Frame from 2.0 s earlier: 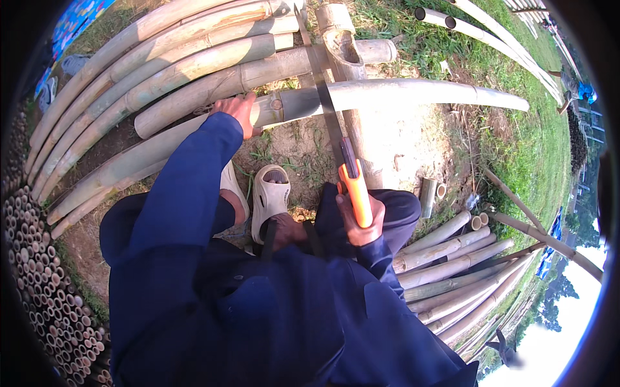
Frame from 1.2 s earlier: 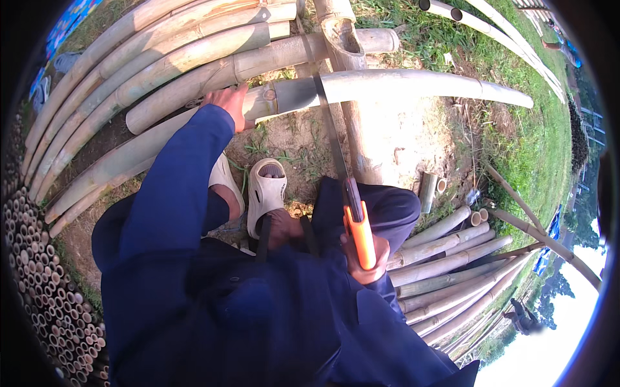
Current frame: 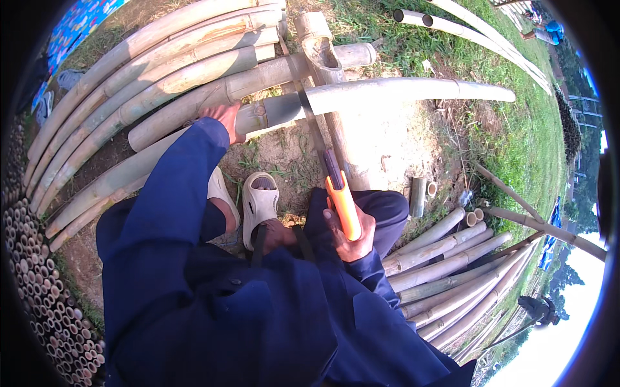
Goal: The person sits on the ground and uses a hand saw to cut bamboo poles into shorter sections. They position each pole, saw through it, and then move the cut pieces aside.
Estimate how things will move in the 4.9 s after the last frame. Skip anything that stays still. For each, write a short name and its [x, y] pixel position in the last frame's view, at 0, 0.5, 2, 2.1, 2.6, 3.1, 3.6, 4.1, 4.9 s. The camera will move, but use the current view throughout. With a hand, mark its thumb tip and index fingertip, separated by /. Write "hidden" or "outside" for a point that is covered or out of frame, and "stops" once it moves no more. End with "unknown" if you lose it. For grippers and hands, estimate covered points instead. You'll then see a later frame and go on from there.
hand saw with orange handle: [327, 155] [339, 160] [358, 218] [357, 216] [357, 209] [353, 182] [346, 158] [336, 129] [349, 181]
long pale bamboo pole: [283, 108] [292, 108] [292, 114] [292, 115] [293, 109] stops
left hand: [241, 139]/[236, 103] [254, 138]/[245, 108] [253, 143]/[242, 113] [253, 140]/[242, 110] [253, 137]/[242, 106] stops
right hand: [325, 213]/[333, 201] [333, 217]/[337, 207] [353, 256]/[354, 247] [357, 260]/[358, 252] [358, 254]/[358, 250] [352, 228]/[353, 226] [348, 217]/[350, 216] [336, 194]/[342, 196] [348, 232]/[351, 230]

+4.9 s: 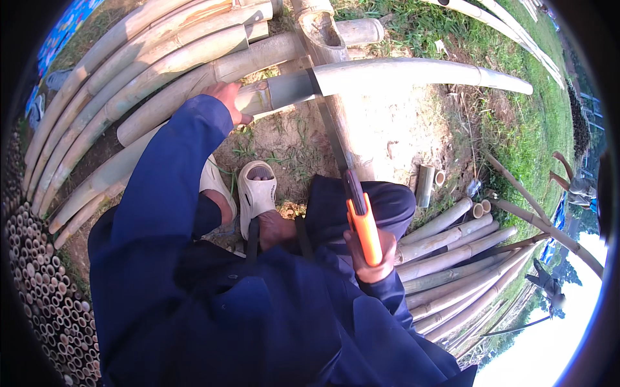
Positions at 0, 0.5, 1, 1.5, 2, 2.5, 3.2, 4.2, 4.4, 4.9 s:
hand saw with orange handle: [349, 174] [332, 128] [329, 126] [343, 161] [360, 204] [337, 134] [344, 181] [343, 184] [348, 210] [353, 231]
long pale bamboo pole: [290, 88] [288, 84] [287, 86] [284, 87] [282, 88] [288, 84] [289, 116] [287, 109] [286, 108] [285, 114]
left hand: [247, 120]/[238, 89] [243, 115]/[233, 89] [244, 122]/[234, 94] [241, 119]/[232, 96] [245, 119]/[235, 93] [244, 118]/[233, 82] [243, 152]/[236, 118] [239, 146]/[232, 109] stops
right hand: [347, 232]/[350, 229] [333, 205]/[336, 202] [330, 194]/[337, 203] [344, 228]/[346, 223] [359, 257]/[360, 248] [330, 195]/[339, 186] [345, 240]/[350, 231] [343, 243]/[347, 239] [345, 265]/[348, 256] [351, 277]/[355, 262]

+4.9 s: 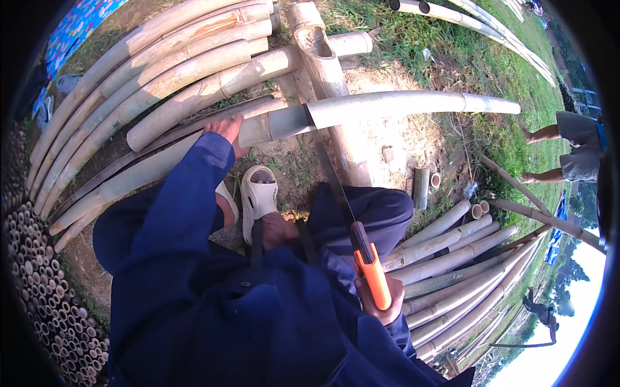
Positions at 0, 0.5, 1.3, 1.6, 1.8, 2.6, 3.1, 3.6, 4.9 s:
hand saw with orange handle: [354, 221] [343, 186] [342, 189] [354, 223] [327, 149] [330, 162] [329, 166] [347, 204] [354, 158]
long pale bamboo pole: [288, 121] [290, 117] [287, 115] [284, 117] [290, 114] [289, 114] [286, 114] [282, 115] [306, 113]
left hand: [245, 152]/[238, 118] [245, 148]/[239, 116] [243, 146]/[238, 109] [240, 147]/[235, 111] [243, 143]/[239, 109] [241, 143]/[238, 111] [238, 144]/[235, 113] [240, 145]/[237, 113] [261, 142]/[257, 108]
right hand: [354, 266]/[357, 251] [344, 239]/[346, 233] [345, 239]/[347, 235] [354, 267]/[357, 250] [329, 215]/[334, 211] [333, 225]/[335, 215] [335, 225]/[338, 222] [350, 260]/[353, 246] [355, 211]/[359, 206]

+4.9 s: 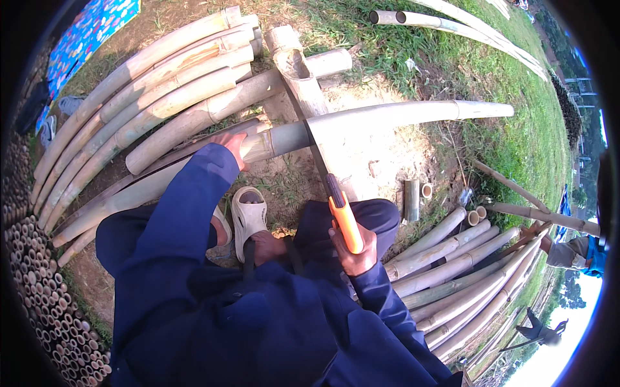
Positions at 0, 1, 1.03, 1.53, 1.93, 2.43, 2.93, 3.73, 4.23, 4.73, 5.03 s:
hand saw with orange handle: [330, 179] [322, 183] [327, 194] [326, 217] [330, 226] [318, 195] [304, 168] [322, 216] [304, 163] [306, 179] [308, 175]
long pale bamboo pole: [289, 136] [278, 133] [278, 134] [270, 140] [272, 138] [272, 136] [270, 133] [272, 125] stops
left hand: [247, 167]/[243, 134] [235, 165]/[231, 134] [235, 167]/[232, 136] [230, 169]/[225, 141] [230, 167]/[226, 138] [229, 166]/[229, 141] [227, 161]/[229, 132] [234, 154]/[230, 125] [225, 143]/[232, 120] [226, 152]/[228, 124] [232, 152]/[231, 121]
right hand: [333, 230]/[337, 225] [327, 237]/[330, 231] [330, 246]/[333, 237] [333, 266]/[334, 253] [335, 276]/[339, 260] [322, 246]/[323, 235] [311, 221]/[314, 222] [328, 275]/[329, 261] [304, 217]/[307, 212] [309, 233]/[313, 231] [310, 230]/[314, 225]

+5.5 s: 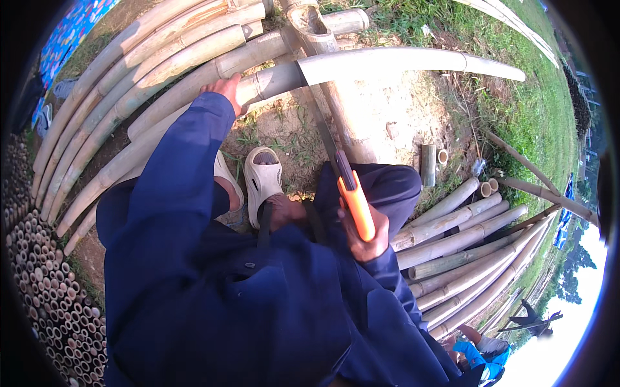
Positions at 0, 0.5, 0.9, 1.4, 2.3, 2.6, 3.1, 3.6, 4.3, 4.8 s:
hand saw with orange handle: [339, 155] [348, 174] [343, 158] [337, 142] [328, 119] [344, 165] [324, 127] [328, 142] [327, 136] [326, 144]
left hand: [243, 108]/[237, 76] [243, 109]/[237, 75] [243, 105]/[238, 69] [246, 107]/[243, 74] [244, 107]/[240, 76] [244, 111]/[239, 79] [243, 108]/[240, 75] [239, 115]/[237, 80] [241, 108]/[240, 80] [239, 112]/[239, 91]
right hand: [344, 212]/[346, 202] [350, 228]/[353, 211] [345, 215]/[349, 201] [339, 198]/[341, 189] [329, 178]/[334, 176] [345, 223]/[348, 208] [323, 185]/[325, 179] [328, 203]/[330, 200] [328, 192]/[329, 185] [327, 205]/[330, 194]

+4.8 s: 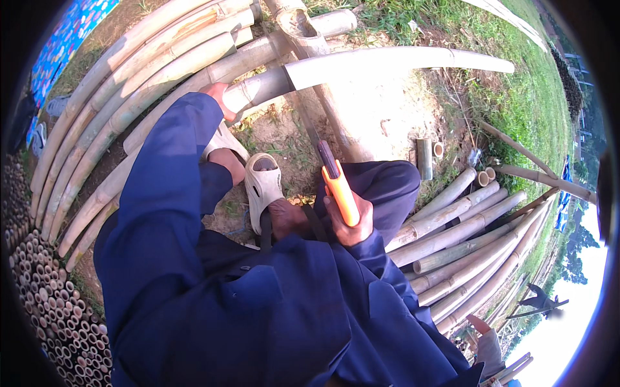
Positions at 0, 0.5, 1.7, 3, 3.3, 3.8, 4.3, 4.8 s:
hand saw with orange handle: [323, 145] [325, 143] [340, 179] [319, 142] [316, 138] [334, 169] [347, 194] [327, 153]
long pale bamboo pole: [269, 84] [272, 91] [268, 93] [272, 95] [275, 99] [273, 96] stops
left hand: [233, 121]/[231, 99] [235, 121]/[233, 86] [234, 123]/[232, 89] [236, 129]/[233, 92] [241, 131]/[237, 93] [237, 126]/[234, 91] [235, 121]/[231, 91] [238, 123]/[238, 97]
right hand: [328, 206]/[330, 194] [332, 194]/[333, 192] [350, 235]/[352, 223] [326, 201]/[329, 200] [319, 197]/[322, 190] [338, 227]/[341, 213] [350, 248]/[355, 233] [331, 209]/[332, 203]

